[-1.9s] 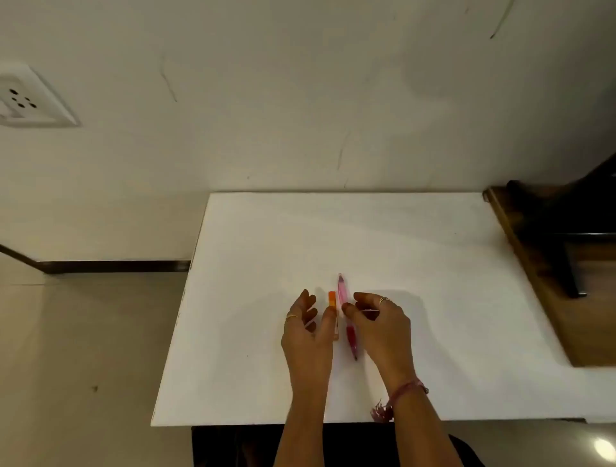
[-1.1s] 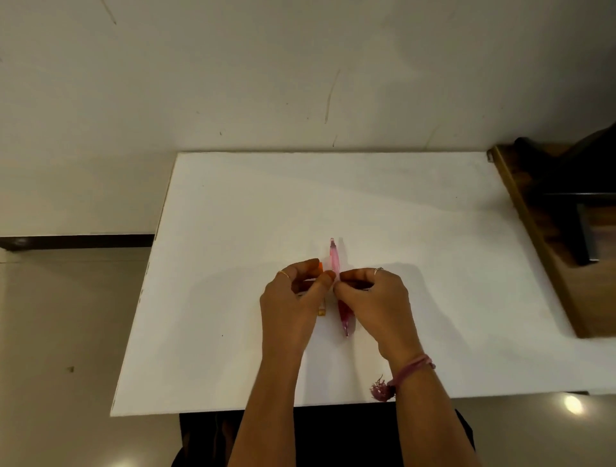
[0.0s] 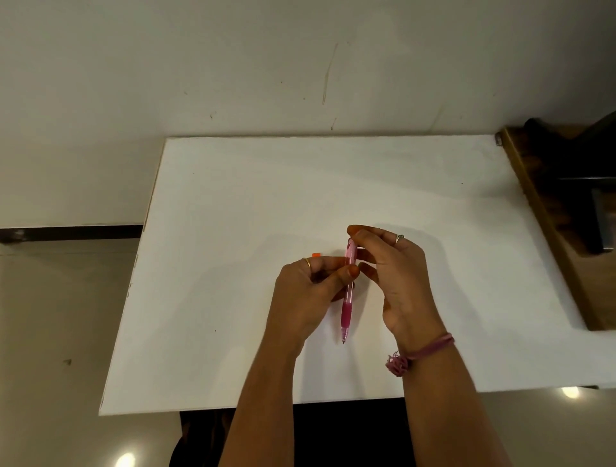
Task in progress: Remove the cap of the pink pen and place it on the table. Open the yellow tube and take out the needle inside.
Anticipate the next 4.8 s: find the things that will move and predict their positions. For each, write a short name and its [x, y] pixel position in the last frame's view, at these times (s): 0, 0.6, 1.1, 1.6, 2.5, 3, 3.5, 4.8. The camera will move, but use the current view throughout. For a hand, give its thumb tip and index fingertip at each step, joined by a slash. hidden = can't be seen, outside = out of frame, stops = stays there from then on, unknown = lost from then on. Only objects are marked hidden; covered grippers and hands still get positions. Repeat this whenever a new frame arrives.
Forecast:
pink mechanical pencil: [347, 290] [348, 294] [349, 294] [352, 295] [338, 284] [339, 281] [345, 272] [361, 274]
yellow lead tube: [320, 290] [320, 290] [320, 290] [320, 290] [320, 290] [320, 290] [320, 290] [324, 274]
orange tube cap: [316, 255] [316, 255] [316, 255] [316, 255] [316, 255] hidden hidden [331, 255]
translucent pink pencil cap: [352, 235] [384, 251] [389, 251] stops
small grey pencil eraser plug: hidden [354, 241] [354, 241] [358, 242] [393, 259] [395, 259] [394, 261] hidden
left hand: [356, 264]/[356, 258] [357, 272]/[355, 267] [356, 272]/[353, 266] [359, 271]/[356, 265] [341, 259]/[336, 258] [340, 257]/[336, 257] [328, 242]/[322, 239] [329, 267]/[318, 271]
right hand: [354, 231]/[349, 231] [390, 247]/[390, 247] [397, 236]/[395, 237] [361, 240]/[356, 243] [390, 250]/[395, 260] [393, 260]/[394, 267] [340, 287]/[343, 281] [350, 246]/[349, 247]

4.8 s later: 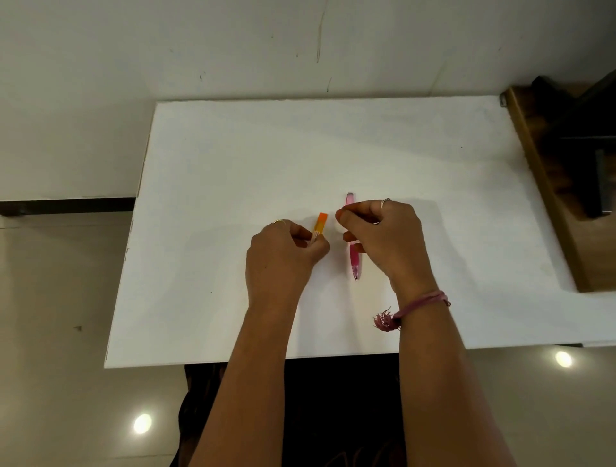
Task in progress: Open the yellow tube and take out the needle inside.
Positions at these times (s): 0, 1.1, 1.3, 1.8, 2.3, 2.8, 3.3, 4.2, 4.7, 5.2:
yellow lead tube: [316, 237] [295, 211] [299, 212] [318, 218] [314, 220] [304, 219] [301, 220] [300, 220] [297, 222] [286, 238]
orange tube cap: [322, 218] [315, 255] stops
thin needle-like pencil lead: hidden hidden hidden hidden hidden hidden hidden hidden [341, 204] [350, 196]
left hand: [322, 231]/[311, 235] [296, 217]/[293, 205] [299, 216]/[296, 201] [314, 222]/[318, 204] [314, 227]/[320, 210] [306, 224]/[314, 205] [303, 226]/[308, 209] [302, 223]/[309, 209] [296, 222]/[297, 210] [298, 238]/[277, 225]
right hand: [343, 210]/[342, 212] [315, 253]/[322, 252] [335, 227]/[327, 226] [340, 214]/[327, 209] [337, 217]/[328, 211] [336, 212]/[327, 205] [331, 217]/[320, 214] [334, 214]/[329, 205] [367, 196]/[369, 187] [378, 189]/[380, 180]

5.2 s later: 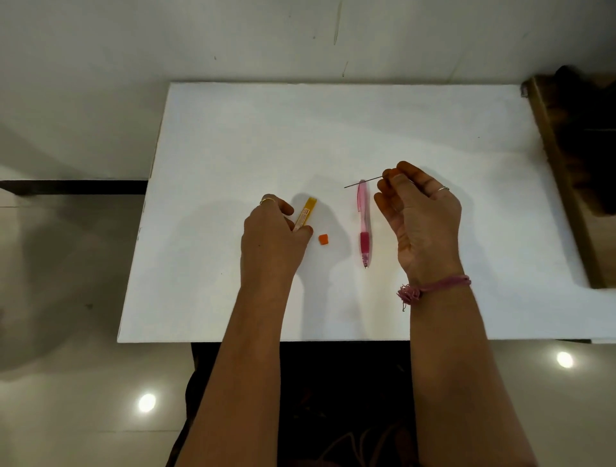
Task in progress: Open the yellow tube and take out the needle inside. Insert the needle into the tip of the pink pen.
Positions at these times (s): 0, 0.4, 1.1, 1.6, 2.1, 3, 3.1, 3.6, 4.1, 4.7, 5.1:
pink mechanical pencil: [364, 223] [364, 223] [365, 222] [379, 216] [377, 218] [375, 218] stops
yellow lead tube: [304, 216] [322, 204] stops
thin needle-like pencil lead: [365, 181] [370, 180] [386, 183] [419, 162] [427, 157] [422, 157] [422, 159] [422, 159] [422, 159] [418, 159] [410, 163]
left hand: [310, 223]/[289, 209] [316, 197]/[295, 193] [372, 223]/[355, 218] [378, 231]/[372, 222] [378, 232]/[372, 223] [374, 234]/[369, 224] stops
right hand: [394, 175]/[396, 166] [400, 172]/[403, 164] [419, 170]/[422, 160] [461, 139]/[471, 129] [478, 131]/[494, 114] [471, 130]/[488, 115] [470, 133]/[488, 114] [473, 132]/[489, 114] [470, 130]/[483, 113] [460, 128]/[472, 112] [436, 136]/[441, 120]

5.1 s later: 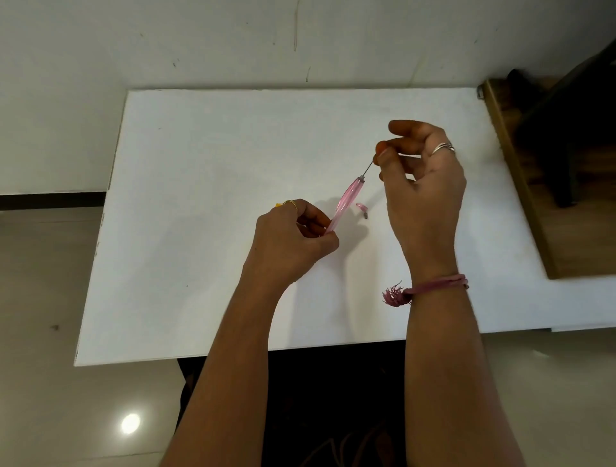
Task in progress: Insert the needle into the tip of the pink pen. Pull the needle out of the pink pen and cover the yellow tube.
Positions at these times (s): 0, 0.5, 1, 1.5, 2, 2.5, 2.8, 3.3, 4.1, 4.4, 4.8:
yellow lead tube: [278, 205] [278, 205] [278, 205] [278, 205] [278, 205] [278, 205] [270, 223] [296, 203] [295, 199] [297, 203] [292, 207]
orange tube cap: hidden hidden [291, 244] [291, 244] [291, 244] [290, 247] [317, 198] [330, 178] [325, 179] [327, 185] [319, 190]
left hand: [336, 237]/[331, 228] [333, 228]/[325, 220] [257, 188]/[259, 191] [239, 190]/[243, 196] [235, 190]/[240, 197] [243, 193]/[242, 196] [281, 223]/[260, 214] [299, 212]/[295, 200] [295, 205]/[293, 196] [293, 209]/[293, 199] [291, 214]/[289, 204]
right hand: [390, 141]/[395, 125] [349, 158]/[346, 172] [338, 203]/[339, 199] [336, 216]/[344, 215] [296, 226]/[300, 213] [287, 249]/[295, 245] [315, 195]/[324, 192] [336, 177]/[336, 166] [331, 178]/[328, 166] [332, 185]/[331, 174] [333, 190]/[320, 177]

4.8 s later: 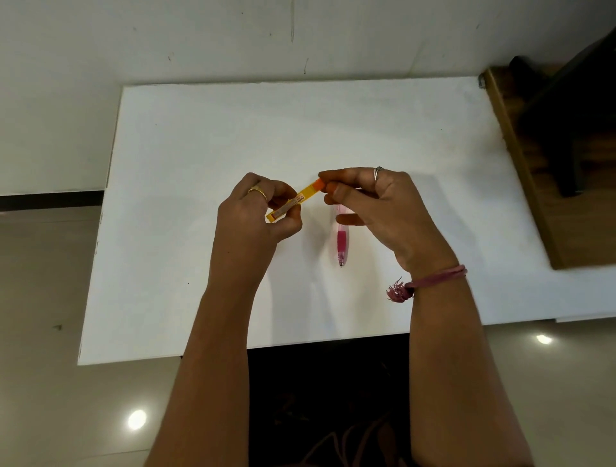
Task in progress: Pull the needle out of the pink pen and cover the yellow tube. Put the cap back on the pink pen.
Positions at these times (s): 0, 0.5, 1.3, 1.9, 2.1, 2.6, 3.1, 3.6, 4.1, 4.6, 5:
pink mechanical pencil: [343, 225] [343, 225] [343, 225] [343, 225] [340, 222] [353, 201] [343, 200] [340, 202] [337, 206] stops
yellow lead tube: [293, 202] [280, 211] [282, 216] [280, 225] stops
orange tube cap: [320, 184] [286, 191] [287, 199] stops
small grey pencil eraser plug: [367, 209] [367, 209] [365, 208] [366, 205] [364, 185] [382, 149] [375, 148] [371, 154] [368, 161] [362, 156] [353, 158]
left hand: [292, 209]/[289, 199] [280, 209]/[274, 207] [288, 203]/[272, 205] [357, 218]/[326, 213] [352, 223]/[332, 223] [356, 216]/[348, 210] [344, 212]/[339, 205] [338, 214]/[335, 205] [335, 220]/[333, 209] [335, 219]/[333, 212] [334, 223]/[329, 217]
right hand: [334, 184]/[320, 171] [394, 177]/[382, 159] [363, 195]/[371, 206] [364, 197]/[368, 206] [368, 183]/[365, 187] [388, 152]/[383, 144] [380, 148]/[371, 141] [375, 149]/[365, 147] [376, 151]/[367, 150] [376, 155]/[365, 147] [361, 194]/[364, 188]

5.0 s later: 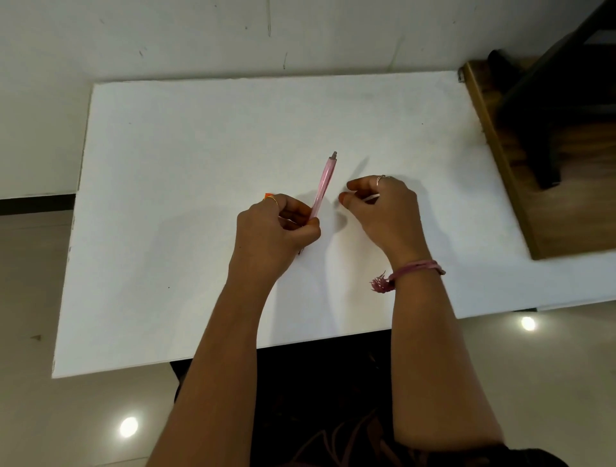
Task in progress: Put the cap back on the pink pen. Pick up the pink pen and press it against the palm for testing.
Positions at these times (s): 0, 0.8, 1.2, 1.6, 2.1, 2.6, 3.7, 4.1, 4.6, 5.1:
pink mechanical pencil: [317, 205] [324, 207] [324, 208] [324, 210] [324, 207] [331, 200] [402, 166] [402, 172] [395, 175] [387, 178]
translucent pink pencil cap: [345, 195] [351, 156] [354, 157] [351, 159] [347, 161] [349, 151] [457, 129] [457, 138] [447, 137] [432, 133]
small grey pencil eraser plug: [334, 155] [345, 159] [347, 161] hidden hidden hidden hidden hidden hidden hidden
left hand: [318, 221]/[312, 215] [326, 224]/[318, 216] [327, 223]/[320, 216] [325, 226]/[319, 217] [322, 223]/[320, 216] [331, 216]/[329, 210] [237, 182]/[244, 187] stops
right hand: [344, 191]/[347, 185] [356, 156]/[349, 145] [362, 154]/[352, 146] [358, 155]/[347, 147] [353, 156]/[341, 148] [356, 148]/[341, 141] [462, 129]/[406, 179] [466, 134]/[411, 184] [454, 132]/[406, 183] [437, 126]/[402, 183]

